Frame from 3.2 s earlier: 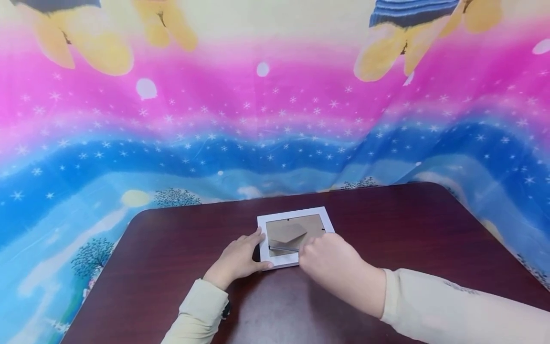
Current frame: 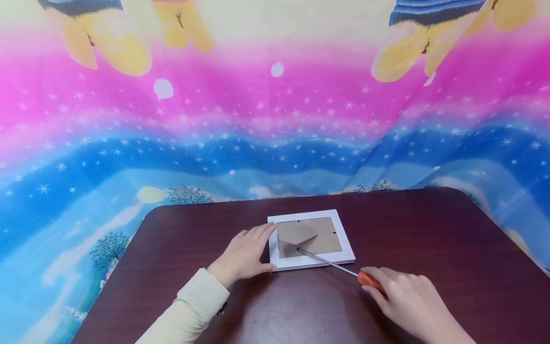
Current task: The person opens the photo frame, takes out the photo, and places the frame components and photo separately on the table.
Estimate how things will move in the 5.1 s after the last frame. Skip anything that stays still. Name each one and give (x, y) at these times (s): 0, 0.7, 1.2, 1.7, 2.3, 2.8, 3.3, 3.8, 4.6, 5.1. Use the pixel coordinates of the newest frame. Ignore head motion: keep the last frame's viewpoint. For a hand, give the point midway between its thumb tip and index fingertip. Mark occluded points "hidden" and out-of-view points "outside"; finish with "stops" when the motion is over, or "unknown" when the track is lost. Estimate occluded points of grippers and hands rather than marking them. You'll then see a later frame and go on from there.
orange-handled screwdriver: (361, 277) (374, 273) (385, 269) (387, 269) (388, 268) (387, 263) (388, 264) (387, 263) (385, 247) (378, 220)
left hand: (279, 246) (278, 254) (282, 257) (282, 247) (298, 248) (294, 259) (292, 268) (285, 252) stops
right hand: (368, 286) (380, 282) (392, 280) (395, 281) (396, 280) (394, 274) (395, 276) (394, 274) (392, 254) (382, 225)

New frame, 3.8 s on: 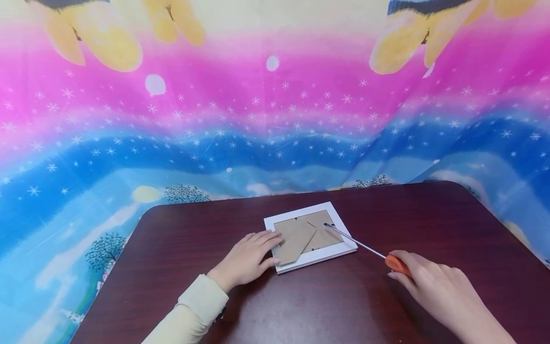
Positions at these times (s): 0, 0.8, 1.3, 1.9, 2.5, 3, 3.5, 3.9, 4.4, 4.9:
orange-handled screwdriver: (388, 259) (385, 243) (378, 216) (385, 205) (383, 209) (382, 210) (382, 210) (381, 211) (379, 212) (376, 213)
left hand: (284, 250) (282, 249) (283, 250) (283, 254) (289, 255) (295, 262) (290, 255) (287, 245) (288, 247) (291, 252)
right hand: (395, 270) (393, 249) (382, 220) (389, 211) (389, 215) (387, 214) (387, 214) (386, 215) (384, 216) (382, 219)

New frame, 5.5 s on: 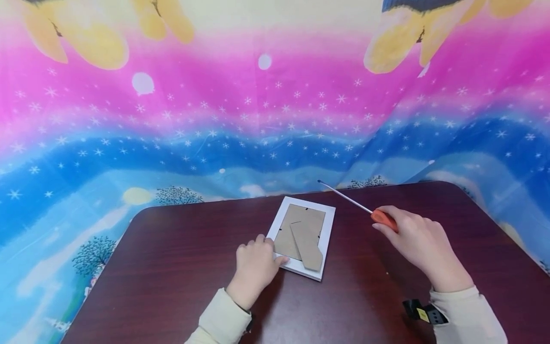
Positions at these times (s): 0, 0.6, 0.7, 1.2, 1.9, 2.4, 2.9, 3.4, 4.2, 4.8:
orange-handled screwdriver: (375, 215) (373, 217) (373, 217) (371, 218) (369, 220) (366, 225) (355, 237) (345, 246) (344, 245) (340, 227)
right hand: (380, 220) (379, 222) (379, 222) (377, 223) (376, 227) (372, 231) (359, 242) (351, 249) (349, 247) (348, 227)

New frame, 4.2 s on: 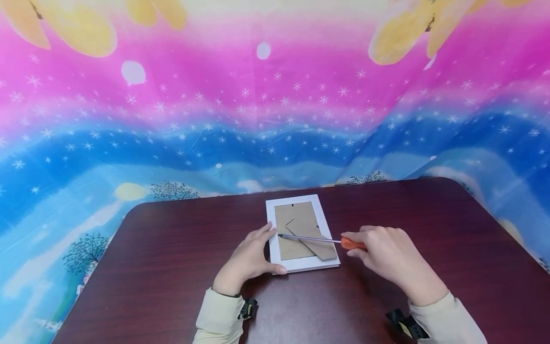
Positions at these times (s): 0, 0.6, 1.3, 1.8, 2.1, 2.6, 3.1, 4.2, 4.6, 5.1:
white photo frame with brown backing: (300, 232) (298, 231) (298, 231) (297, 231) (297, 231) (296, 232) (296, 232) (296, 233) (296, 234) (293, 245)
orange-handled screwdriver: (344, 243) (340, 224) (314, 206) (331, 214) (335, 215) (324, 206) (301, 218) (313, 206) (292, 208) (274, 193)
right hand: (349, 245) (348, 224) (330, 202) (341, 216) (345, 218) (334, 207) (317, 213) (326, 204) (302, 203) (274, 210)

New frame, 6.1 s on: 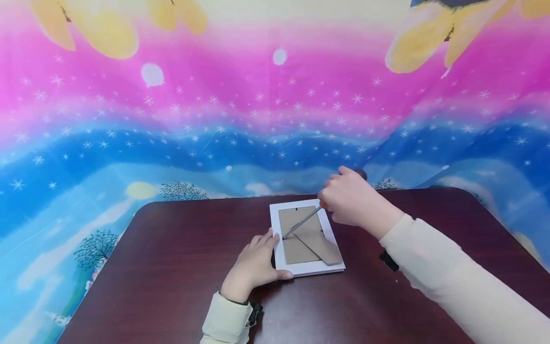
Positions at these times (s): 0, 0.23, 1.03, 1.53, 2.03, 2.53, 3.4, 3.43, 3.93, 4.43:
orange-handled screwdriver: (323, 205) (333, 213) (359, 229) (363, 230) (364, 229) (363, 230) (362, 232) (362, 231) (362, 230) (379, 222)
right hand: (336, 207) (344, 214) (363, 231) (368, 232) (369, 232) (370, 232) (368, 233) (368, 233) (367, 232) (386, 224)

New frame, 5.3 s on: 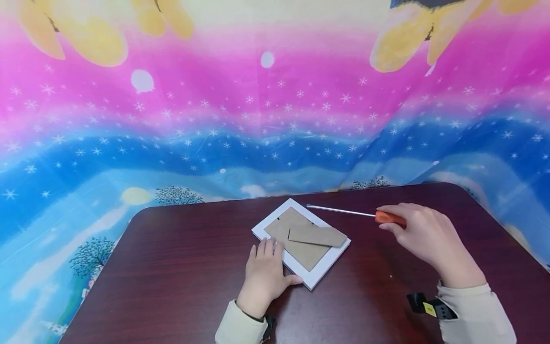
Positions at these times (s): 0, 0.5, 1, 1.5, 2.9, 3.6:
left hand: (293, 261) (285, 251) (284, 251) (287, 255) (279, 248) (278, 256)

